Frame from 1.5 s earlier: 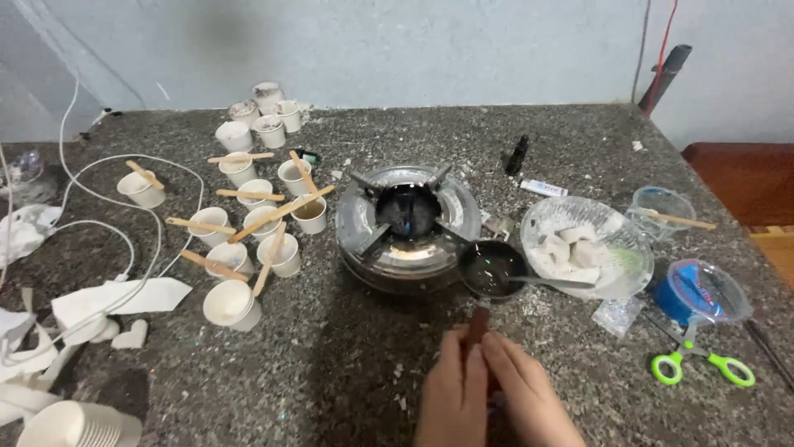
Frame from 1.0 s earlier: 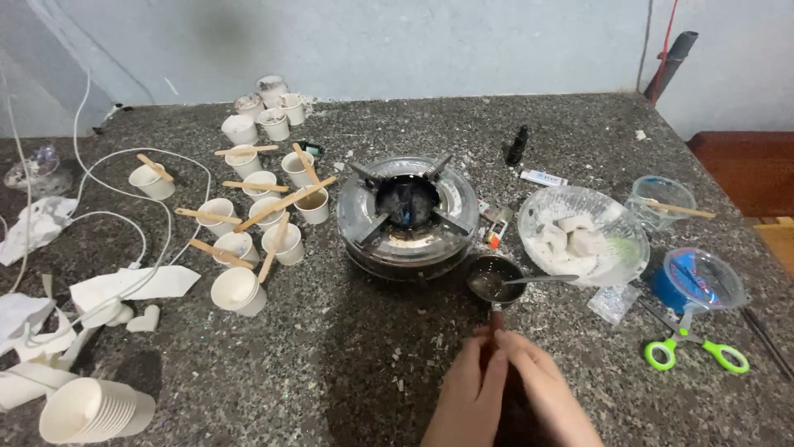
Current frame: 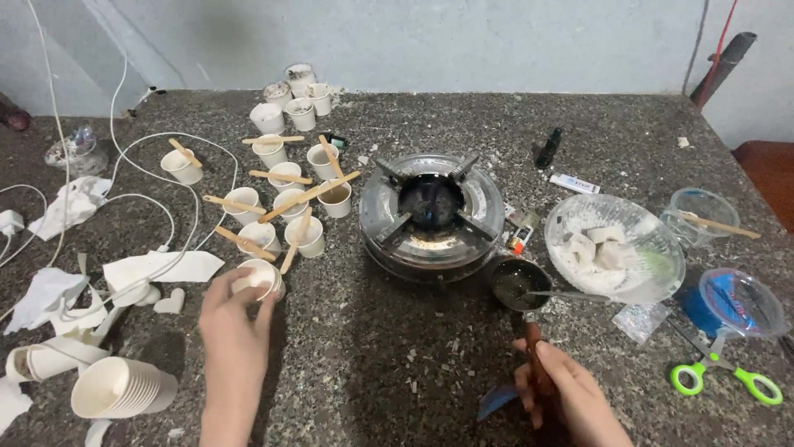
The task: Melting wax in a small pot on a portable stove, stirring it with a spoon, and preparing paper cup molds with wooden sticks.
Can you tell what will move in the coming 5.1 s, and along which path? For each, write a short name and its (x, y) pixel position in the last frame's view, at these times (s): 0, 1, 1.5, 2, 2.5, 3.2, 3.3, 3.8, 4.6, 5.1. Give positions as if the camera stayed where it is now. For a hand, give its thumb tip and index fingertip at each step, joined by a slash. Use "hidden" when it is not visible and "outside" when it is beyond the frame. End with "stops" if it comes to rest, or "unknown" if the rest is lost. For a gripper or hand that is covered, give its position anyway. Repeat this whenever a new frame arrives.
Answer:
white paper cup: (258, 281) (476, 334) stops
wooden craft stick: (722, 226) (722, 226) (722, 226) (722, 226) (722, 226) (722, 226) (722, 226) (731, 207) (743, 182) (717, 233)
left hand: (274, 296)/(266, 285) (504, 363)/(460, 292) (629, 319)/(639, 265) (507, 314)/(507, 281) (404, 356)/(399, 325) (377, 362)/(372, 335) (373, 365)/(366, 335) (384, 361)/(379, 332) (395, 366)/(394, 338) (461, 357)/(466, 335)
right hand: (538, 342)/(514, 346) (559, 342)/(532, 353) (583, 351)/(550, 366) (558, 344)/(521, 353) (569, 418)/(578, 352) (726, 223)/(724, 215) (706, 220)/(702, 218) (700, 219)/(718, 220) (714, 202)/(734, 219) (668, 261)/(651, 286)

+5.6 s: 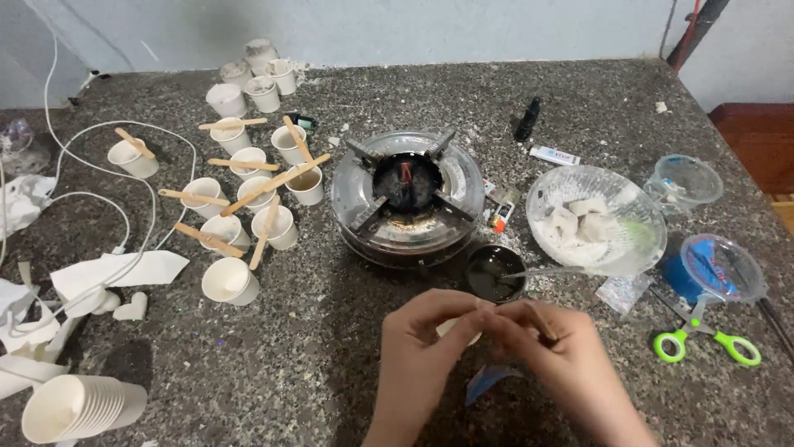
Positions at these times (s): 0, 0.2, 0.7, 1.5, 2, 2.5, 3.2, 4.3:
wooden craft stick: (542, 323) (499, 324) (503, 285) (462, 291) (461, 295) (454, 297) (450, 302) (440, 307)
left hand: (487, 311)/(489, 307) (456, 293)/(459, 289) (464, 305)/(467, 298) (467, 308)/(470, 301) (471, 311)/(475, 304) (470, 313)/(476, 307) (481, 324)/(456, 272) (428, 301)/(420, 291)
right hand: (487, 318)/(487, 342) (465, 328)/(455, 320) (497, 285)/(486, 291) (489, 318)/(473, 288) (506, 311)/(488, 312) (499, 313)/(489, 323) (499, 314)/(479, 321) (473, 321)/(471, 308)

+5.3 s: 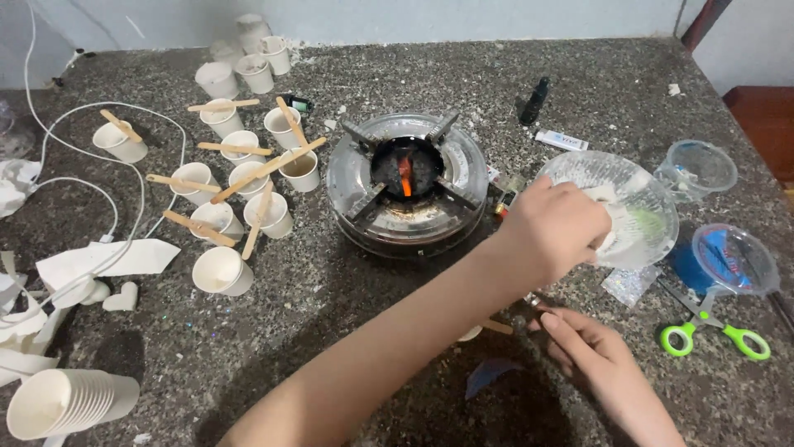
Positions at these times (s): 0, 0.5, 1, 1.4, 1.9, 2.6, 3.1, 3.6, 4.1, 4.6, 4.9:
small black pot with wooden handle: (531, 300) (509, 277) (494, 272) (484, 272) (480, 273) (480, 274) (484, 273) (522, 271) (527, 275) (526, 272) (516, 266)
metal spoon: hidden hidden (480, 278) (460, 293) (448, 316) (443, 324) (475, 306) (498, 293) (496, 312) (495, 302) (481, 292)
white paper cup: (470, 333) (470, 333) (470, 333) (470, 333) (470, 333) (470, 333) (470, 333) (470, 333) (460, 316) (446, 319) (433, 326)
wooden craft stick: (494, 325) (494, 325) (494, 325) (494, 325) (494, 325) (494, 325) (494, 325) (494, 325) (472, 319) (457, 321) (445, 329)
left hand: (591, 256)/(579, 259) (534, 231)/(517, 244) (475, 275)/(463, 271) (454, 292)/(443, 293) (443, 318)/(430, 320) (443, 341)/(415, 350) (443, 317)/(427, 309) (490, 302)/(471, 282) (466, 349)/(448, 289) (453, 346)/(431, 298) (444, 360)/(424, 305)
right hand: (547, 316)/(524, 330) (552, 317)/(534, 308) (548, 322)/(535, 309) (546, 325)/(533, 306) (541, 328)/(529, 299) (542, 334)/(529, 304) (548, 327)/(534, 303) (588, 311)/(553, 324) (590, 315)/(572, 359) (588, 311)/(553, 324) (567, 319)/(538, 331)

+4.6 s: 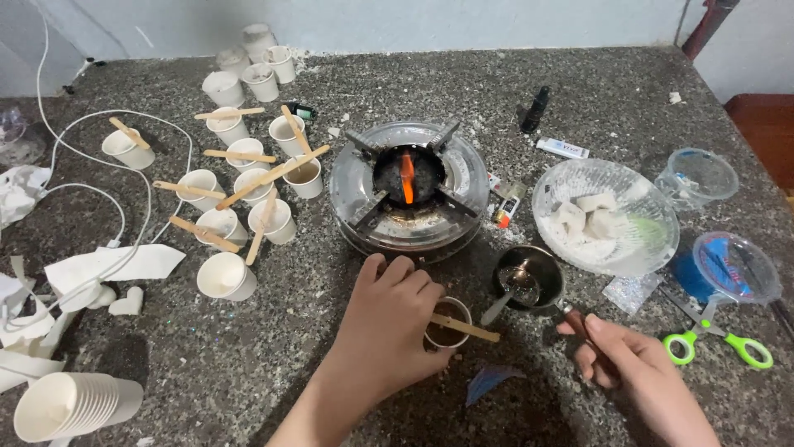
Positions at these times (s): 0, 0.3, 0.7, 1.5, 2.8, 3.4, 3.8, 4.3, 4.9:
metal spoon: (498, 308) (483, 297) (524, 325) stops
white paper cup: (448, 324) (436, 331) (435, 335) (435, 335) (435, 335) (436, 334) (374, 338) (221, 351) (200, 345)
wooden craft stick: (459, 327) (447, 334) (447, 335) (447, 335) (447, 335) (447, 335) (387, 336) (225, 346) (197, 339)
small clear bag of glitter: (630, 292) (630, 292) (629, 292) (589, 319) hidden (556, 300) (662, 285) (723, 304) (693, 327)
left hand: (455, 351)/(434, 303) (447, 365)/(427, 310) (446, 377)/(425, 308) (454, 381)/(431, 315) (448, 310)/(441, 313) (450, 360)/(434, 309) (391, 364)/(378, 317) (243, 372)/(208, 342) (228, 359)/(166, 310)
right hand: (590, 317)/(556, 330) (569, 325)/(540, 337) (639, 292)/(654, 316) (617, 339)/(611, 321) (483, 329)/(455, 308) (588, 304)/(586, 279) (674, 296)/(691, 266) (723, 316)/(729, 322) (718, 334)/(744, 312)

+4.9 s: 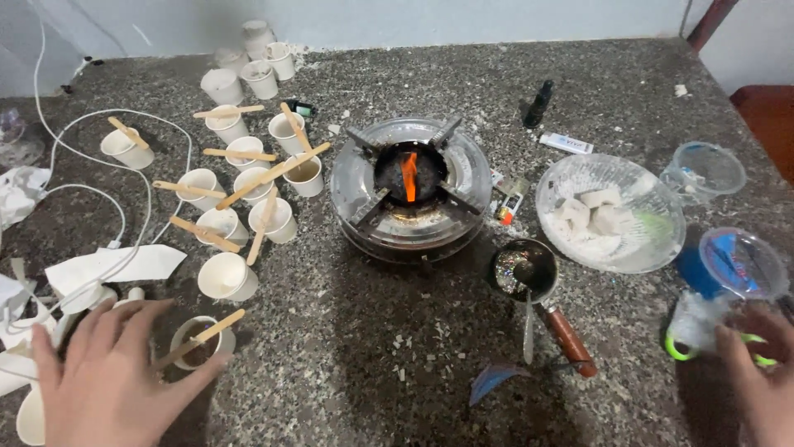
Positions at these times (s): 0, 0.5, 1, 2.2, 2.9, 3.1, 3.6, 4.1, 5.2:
small black pot with wooden handle: (524, 271) (521, 272) (435, 190) (411, 166) stops
metal spoon: (528, 323) (528, 323) (434, 235) (397, 190) (500, 140) (637, 142) (596, 237) (587, 229) (566, 247)
clear plastic bowl of white wax: (610, 214) (610, 214) (610, 214) (610, 214) (610, 214) (610, 214) (607, 212) (601, 220) (519, 191)
left hand: (231, 358)/(168, 310) (331, 351)/(321, 317) (371, 349)/(369, 331) (345, 375)/(346, 357) (519, 431)/(522, 411) (596, 377)/(593, 338) (574, 255)/(534, 220) (560, 279)/(523, 220) (519, 288)/(438, 230)
right hand: (723, 330)/(748, 308) (547, 338)/(571, 356) (473, 261)/(486, 286) (384, 216)/(386, 206) (565, 140)/(535, 140) (717, 156)/(672, 152) (628, 258)/(614, 243) (625, 255)/(603, 244) (670, 267)/(621, 276)

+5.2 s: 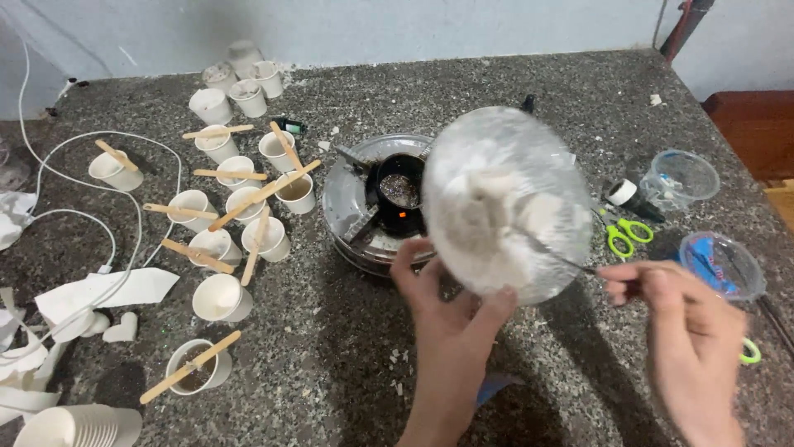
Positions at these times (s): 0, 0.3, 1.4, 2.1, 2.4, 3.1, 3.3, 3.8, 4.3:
metal spoon: (555, 255) (482, 290) (434, 182) (318, 288) (341, 313) (339, 316) (334, 342) (355, 298) (374, 293)
clear plastic bowl of white wax: (507, 205) (399, 234) (292, 262) (321, 272) (314, 273) (316, 269) (324, 268) (308, 266) (292, 274)
left hand: (511, 296)/(432, 243) (439, 323)/(348, 304) (344, 322)/(261, 325) (364, 348)/(269, 324) (352, 360)/(259, 318) (349, 364)/(252, 316) (353, 359)/(257, 313) (343, 358)/(242, 309) (336, 364)/(231, 321)
right hand: (653, 271)/(607, 281) (553, 275)/(511, 289) (485, 175)/(463, 171) (373, 327)/(352, 304) (404, 332)/(382, 319) (405, 331)/(382, 318) (391, 378)/(360, 351) (403, 340)/(388, 315) (435, 322)/(410, 306)

